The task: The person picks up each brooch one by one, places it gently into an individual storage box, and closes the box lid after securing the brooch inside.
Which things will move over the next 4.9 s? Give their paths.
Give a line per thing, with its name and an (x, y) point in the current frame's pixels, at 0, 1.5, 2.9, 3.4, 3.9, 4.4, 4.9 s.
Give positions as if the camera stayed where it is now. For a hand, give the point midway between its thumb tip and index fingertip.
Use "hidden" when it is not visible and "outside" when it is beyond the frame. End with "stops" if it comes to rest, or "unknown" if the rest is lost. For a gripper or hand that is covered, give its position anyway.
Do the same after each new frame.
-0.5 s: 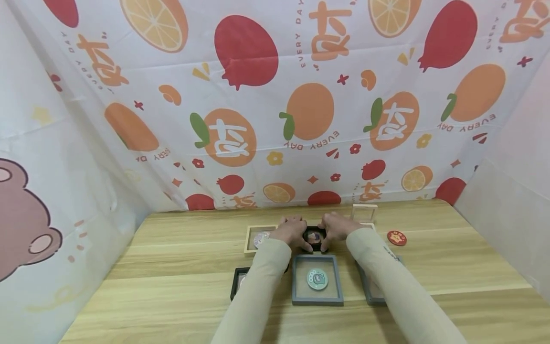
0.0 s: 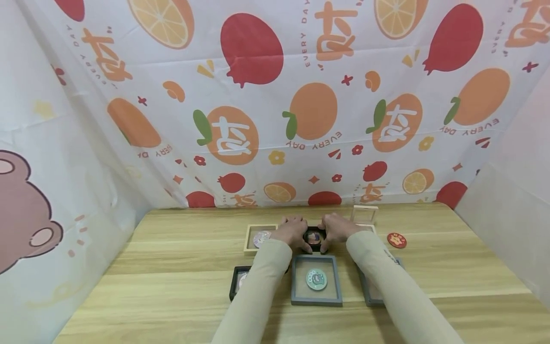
left hand: (295, 243) (296, 242) (294, 239) (295, 237) (313, 229) (325, 239) (335, 246)
right hand: (308, 244) (306, 244) (304, 240) (304, 240) (316, 226) (348, 227) (369, 234)

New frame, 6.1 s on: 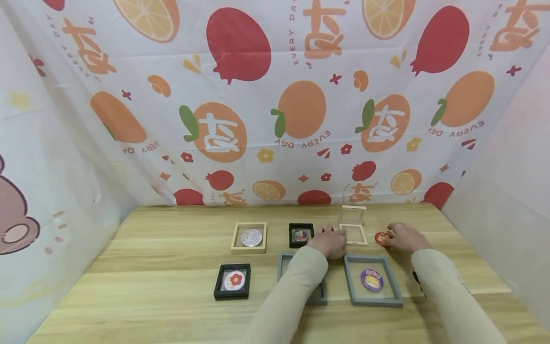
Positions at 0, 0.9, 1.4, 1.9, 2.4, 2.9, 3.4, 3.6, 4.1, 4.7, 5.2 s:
red and gold round brooch: (383, 239) (383, 238) (383, 239) (382, 239) (380, 235) (376, 234) (374, 236) (372, 237) (370, 236) (364, 236) (360, 237)
right hand: (374, 237) (370, 242) (370, 241) (369, 242) (367, 240) (361, 236) (359, 240) (358, 240) (355, 241) (348, 238) (345, 239)

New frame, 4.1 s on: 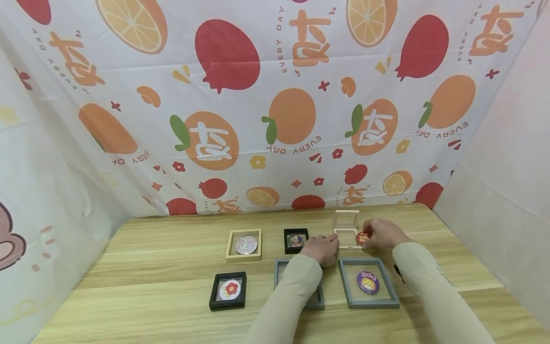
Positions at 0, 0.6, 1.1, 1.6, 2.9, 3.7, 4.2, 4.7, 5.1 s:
red and gold round brooch: (363, 238) (358, 238) (354, 239) (351, 239) (345, 237) (347, 241) stops
left hand: (323, 249) (322, 249) (323, 248) (323, 248) (322, 249) (321, 236) (320, 236) stops
right hand: (350, 243) (343, 241) (339, 242) (335, 242) (330, 240) (346, 218) (341, 214) (341, 220) (343, 228)

